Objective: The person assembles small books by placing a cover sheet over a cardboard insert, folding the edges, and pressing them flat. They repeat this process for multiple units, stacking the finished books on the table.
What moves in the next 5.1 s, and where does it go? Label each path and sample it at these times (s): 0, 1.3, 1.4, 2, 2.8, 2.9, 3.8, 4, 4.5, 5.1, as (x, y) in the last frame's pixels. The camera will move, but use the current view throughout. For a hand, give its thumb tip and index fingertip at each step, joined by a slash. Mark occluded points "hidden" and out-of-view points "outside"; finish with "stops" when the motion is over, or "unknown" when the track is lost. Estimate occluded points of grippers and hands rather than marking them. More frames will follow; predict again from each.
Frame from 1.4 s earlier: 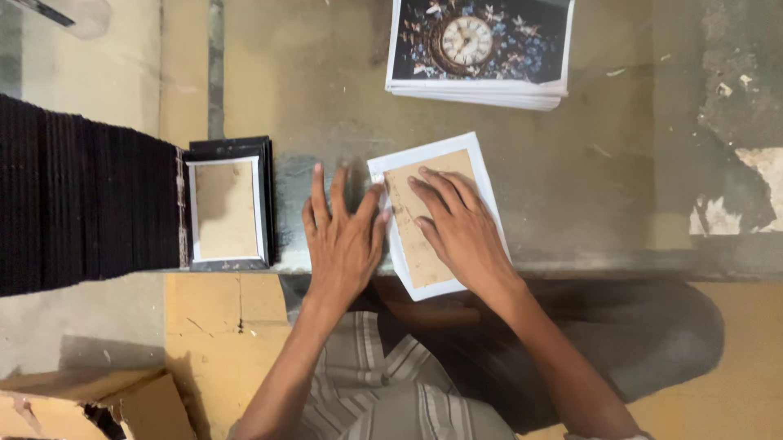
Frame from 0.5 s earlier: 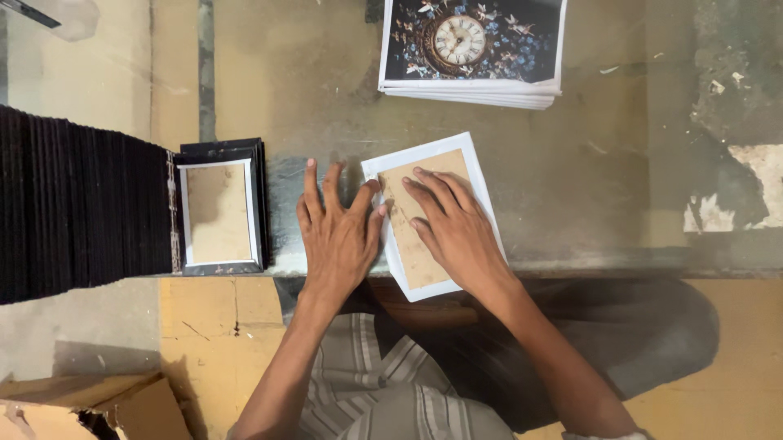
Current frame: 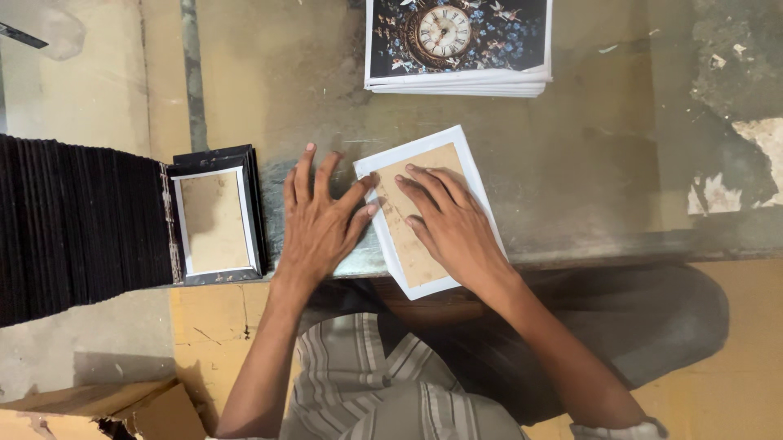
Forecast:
cardboard book cover with clock print: (431, 213) (430, 213) (429, 214) (428, 216) (429, 215) (423, 213) (425, 216) (428, 221) (445, 226) (433, 220)
left hand: (374, 208)/(370, 182) (367, 207)/(367, 184) (368, 209)/(367, 189) (362, 208)/(358, 184) (368, 207)/(358, 182) (368, 206)/(357, 179) (372, 207)/(354, 184) (368, 201)/(350, 164) (399, 260)/(414, 243) (453, 282)/(406, 218)
right hand: (407, 224)/(402, 181) (407, 225)/(401, 183) (406, 225)/(401, 183) (407, 226)/(402, 183) (408, 226)/(400, 183) (406, 224)/(399, 183) (405, 226)/(397, 184) (408, 228)/(400, 185) (430, 241)/(428, 178) (487, 209)/(502, 161)

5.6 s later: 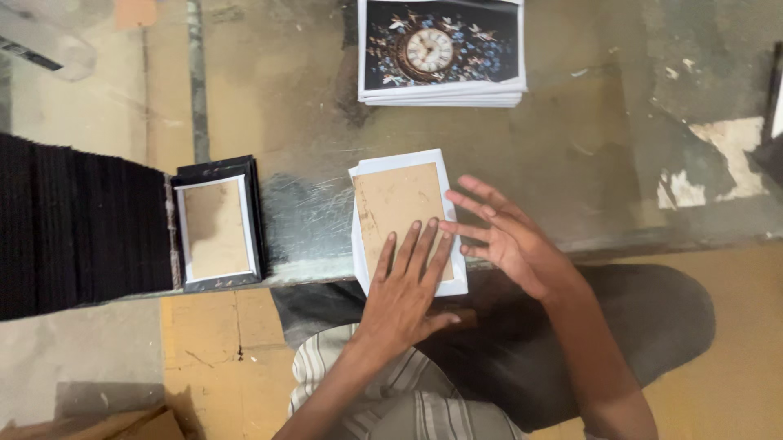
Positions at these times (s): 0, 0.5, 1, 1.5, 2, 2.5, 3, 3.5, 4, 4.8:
cardboard book cover with clock print: (409, 226) (412, 235) (415, 306) (431, 210) (426, 215) (438, 203) (428, 267) (452, 204) (448, 206) (500, 200)
left hand: (455, 315)/(445, 230) (428, 306)/(443, 259) (377, 299)/(430, 264) (402, 188)/(420, 155) (334, 212)/(333, 182) (419, 189)/(392, 202) (404, 259)/(451, 217) (412, 177)/(440, 153) (405, 203)/(430, 181) (376, 207)/(363, 161)
right hand: (485, 214)/(461, 184) (455, 266)/(443, 255) (468, 297)/(461, 285) (473, 190)/(459, 167) (471, 225)/(525, 164) (446, 232)/(565, 190) (481, 262)/(473, 237) (506, 188)/(490, 161) (449, 213)/(462, 162) (498, 225)/(566, 183)

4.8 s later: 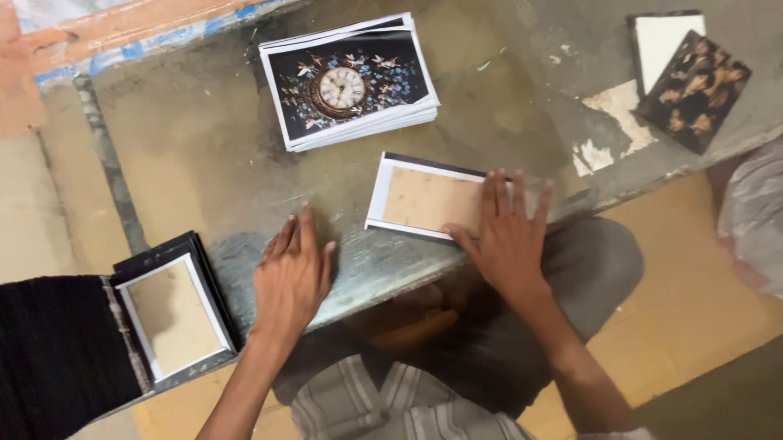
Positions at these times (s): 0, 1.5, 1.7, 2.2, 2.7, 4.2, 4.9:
cardboard book cover with clock print: (440, 203) (405, 251) (406, 248) (402, 248) (409, 255) (399, 260) (401, 229)
left hand: (328, 244)/(301, 204) (362, 185)/(379, 207) (369, 181)/(378, 212) (374, 190)/(378, 197) (370, 199)/(373, 187) (442, 138)/(451, 112) (387, 190)/(381, 194)
right hand: (446, 226)/(492, 173) (459, 182)/(437, 192) (459, 179)/(438, 191) (442, 190)/(434, 189) (442, 200)/(436, 186) (419, 234)/(463, 174) (434, 243)/(495, 172)

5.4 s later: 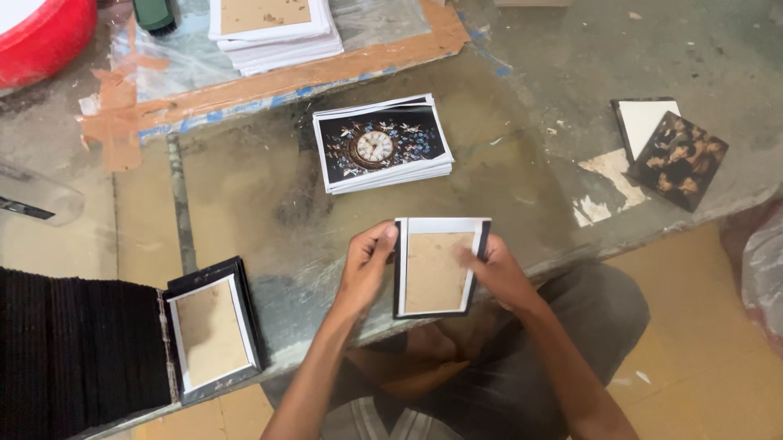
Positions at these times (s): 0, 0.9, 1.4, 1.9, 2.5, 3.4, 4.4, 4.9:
cardboard book cover with clock print: (438, 268) (431, 278) (430, 283) (412, 297) (416, 298) (410, 285) (169, 352) (218, 327)
left hand: (396, 232)/(415, 234) (394, 239)/(395, 235) (384, 249)/(392, 234) (379, 244)/(387, 233) (395, 271)/(405, 256) (459, 181)/(463, 163) (161, 428)/(141, 412) (267, 296)/(271, 280)
right hand: (457, 248)/(450, 240) (460, 234)/(456, 233) (459, 235)/(455, 236) (444, 252)/(441, 245) (424, 291)/(424, 236) (426, 284)/(471, 229) (439, 272)/(486, 225) (448, 264)/(472, 220)

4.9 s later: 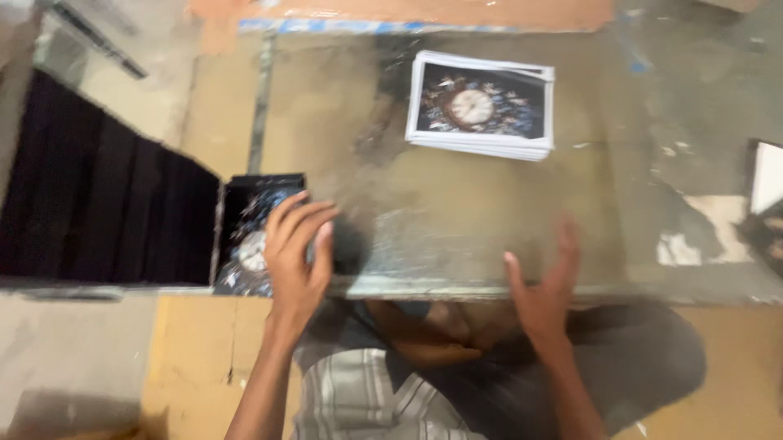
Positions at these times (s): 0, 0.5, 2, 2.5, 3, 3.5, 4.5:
cardboard book cover with clock print: (481, 105) (475, 109) (472, 328) (482, 262) (483, 251) (478, 251) (477, 291)
left hand: (325, 231)/(334, 216) (513, 154)/(509, 140) (455, 320)/(492, 307) (459, 230)/(482, 214) (455, 232)/(473, 217) (474, 240)/(468, 186) (453, 283)/(497, 269)
right hand: (510, 258)/(558, 223) (524, 252)/(551, 221) (509, 327)/(505, 300) (518, 242)/(521, 222) (481, 250)/(497, 210) (476, 269)/(550, 220) (512, 291)/(512, 275)

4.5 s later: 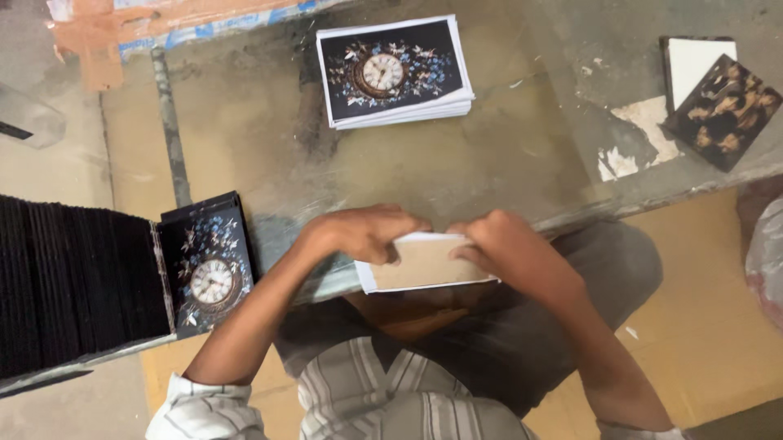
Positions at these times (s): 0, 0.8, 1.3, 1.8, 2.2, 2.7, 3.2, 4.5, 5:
cardboard book cover with clock print: (426, 262) (428, 236) (430, 231) (432, 246) (429, 237) (429, 241) (427, 238) (425, 255) (426, 255)
left hand: (397, 264)/(435, 237) (391, 244)/(415, 220) (412, 201)/(391, 186) (402, 200)/(410, 215) (395, 178)/(407, 199) (408, 186)/(415, 200) (405, 185)/(405, 198) (379, 129)/(389, 127) (446, 130)/(453, 112)
right hand: (453, 255)/(452, 237) (439, 243)/(428, 213) (421, 264)/(461, 185) (453, 222)/(448, 207) (480, 181)/(460, 193) (469, 192)/(461, 195) (467, 196)/(458, 189) (440, 239)/(440, 203) (439, 235)/(481, 180)

